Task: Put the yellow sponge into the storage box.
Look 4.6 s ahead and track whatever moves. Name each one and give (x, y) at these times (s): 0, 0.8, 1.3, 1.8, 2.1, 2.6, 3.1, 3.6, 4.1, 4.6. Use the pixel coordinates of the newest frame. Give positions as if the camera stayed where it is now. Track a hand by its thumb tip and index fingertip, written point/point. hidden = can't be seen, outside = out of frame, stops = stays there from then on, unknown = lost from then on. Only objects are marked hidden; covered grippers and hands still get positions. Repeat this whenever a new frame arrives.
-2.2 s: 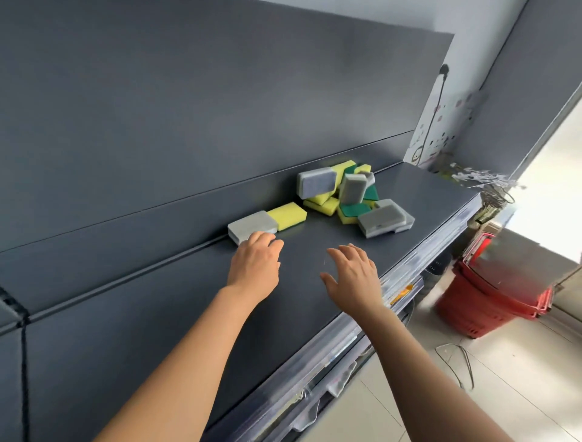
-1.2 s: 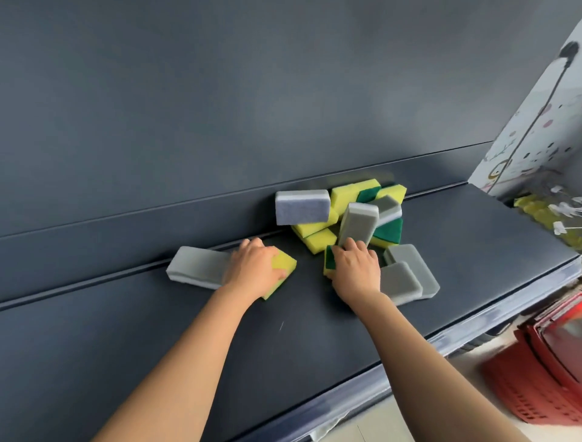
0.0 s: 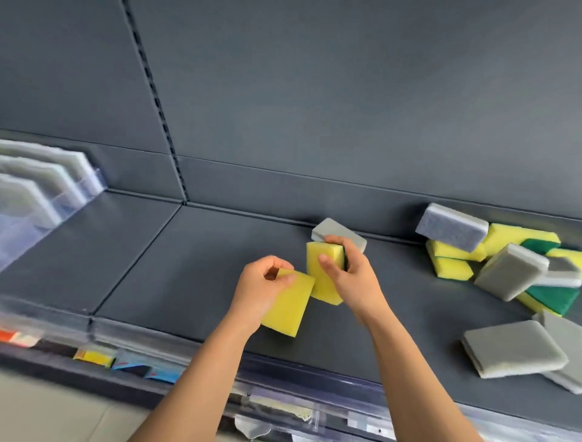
yellow sponge: (289, 303) outside outside outside outside outside outside outside outside outside
yellow sponge: (325, 272) outside outside outside outside outside outside outside outside outside
left hand: (293, 277)/(293, 272) outside outside outside outside outside outside outside outside outside
right hand: (321, 253)/(323, 238) outside outside outside outside outside outside outside outside outside

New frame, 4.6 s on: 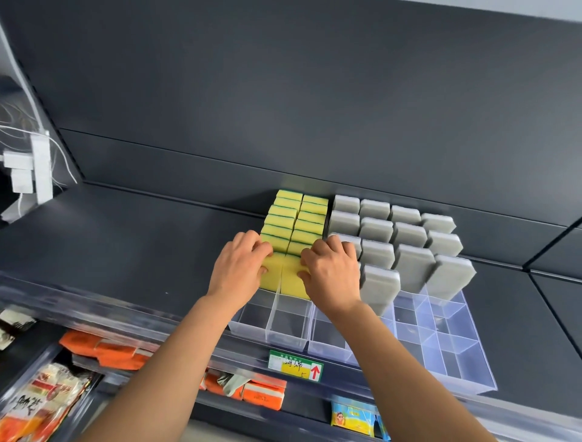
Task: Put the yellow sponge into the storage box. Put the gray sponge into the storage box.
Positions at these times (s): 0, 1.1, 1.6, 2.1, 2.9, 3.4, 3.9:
yellow sponge: (271, 272) (260, 267) stops
left hand: (260, 278)/(265, 261) (491, 398)/(513, 366) outside outside outside outside outside
right hand: (303, 282)/(311, 270) (580, 438)/outside outside outside outside outside outside

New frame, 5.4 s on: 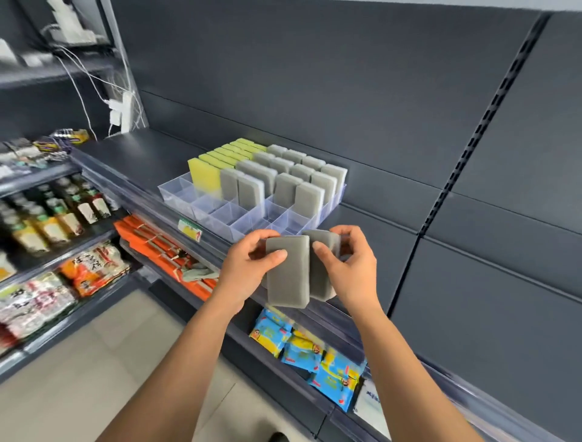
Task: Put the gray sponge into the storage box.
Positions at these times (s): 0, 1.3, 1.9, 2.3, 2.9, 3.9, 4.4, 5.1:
gray sponge: (288, 271) (265, 193) (272, 201) (274, 206) (267, 194) stops
gray sponge: (322, 264) (289, 212) (288, 211) (287, 212) hidden hidden hidden hidden
left hand: (283, 254)/(282, 237) (262, 185)/(262, 171) (260, 199)/(264, 186) (256, 203)/(266, 197) (289, 220)/(302, 203) outside outside outside
right hand: (316, 244)/(328, 237) (295, 217)/(296, 204) (296, 215)/(295, 200) (296, 216)/(293, 201) (324, 250)/(342, 229) outside outside outside

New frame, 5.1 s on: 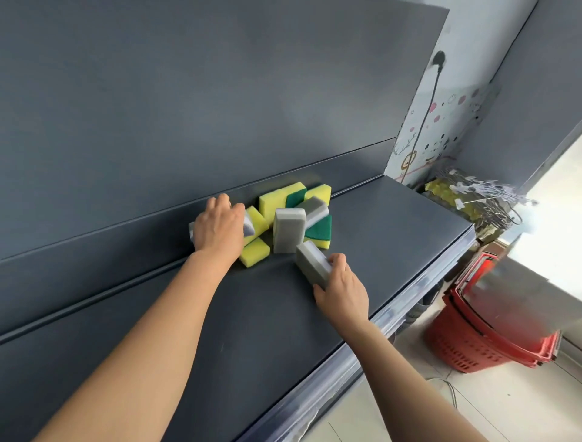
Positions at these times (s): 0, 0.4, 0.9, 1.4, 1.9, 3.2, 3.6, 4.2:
gray sponge: (223, 227) (235, 246) (202, 307) outside hidden hidden hidden hidden
gray sponge: (314, 263) (302, 265) (273, 287) (159, 402) outside hidden hidden hidden
left hand: (236, 225)/(238, 206) (252, 258)/(240, 237) (203, 334)/(174, 317) outside unknown
right hand: (318, 283)/(329, 265) (307, 284)/(312, 258) (278, 292)/(286, 259) (157, 390)/(159, 363) unknown

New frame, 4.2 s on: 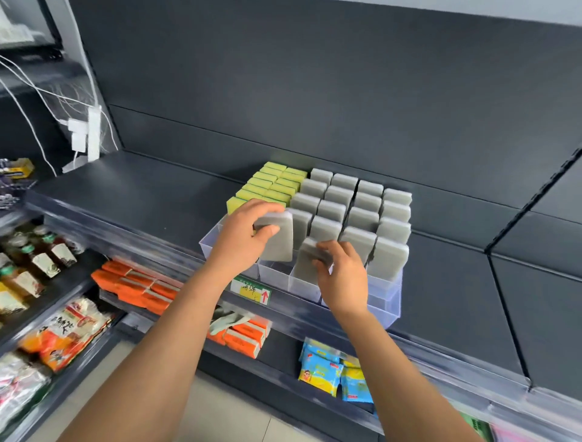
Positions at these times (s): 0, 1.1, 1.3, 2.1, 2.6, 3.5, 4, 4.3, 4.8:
gray sponge: (276, 236) (286, 255) (288, 255) (275, 249) stops
left hand: (273, 223)/(283, 206) (279, 249)/(291, 235) (279, 250)/(291, 237) (359, 309)/(378, 283) (538, 422)/(573, 395) outside outside outside outside
right hand: (319, 261)/(319, 246) (321, 262)/(317, 246) (320, 263)/(317, 247) (414, 342)/(433, 308) outside outside outside outside outside

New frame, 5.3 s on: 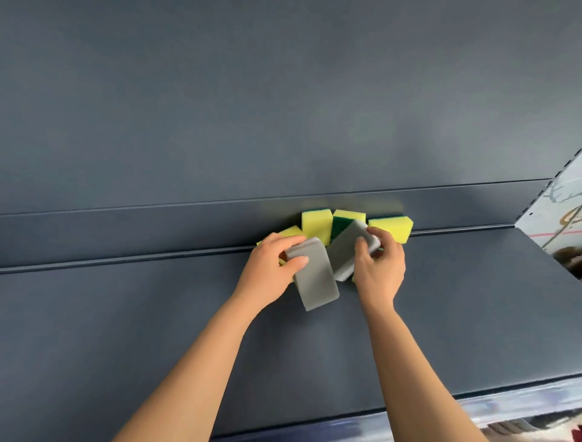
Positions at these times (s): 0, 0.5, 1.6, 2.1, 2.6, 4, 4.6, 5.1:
gray sponge: (313, 273) (202, 322) outside outside outside outside outside outside
gray sponge: (351, 250) (238, 286) outside outside outside outside outside outside
left hand: (304, 255)/(305, 234) (174, 297)/(183, 278) outside outside outside outside outside outside
right hand: (365, 239)/(366, 228) (248, 264)/(247, 252) outside outside outside outside outside outside

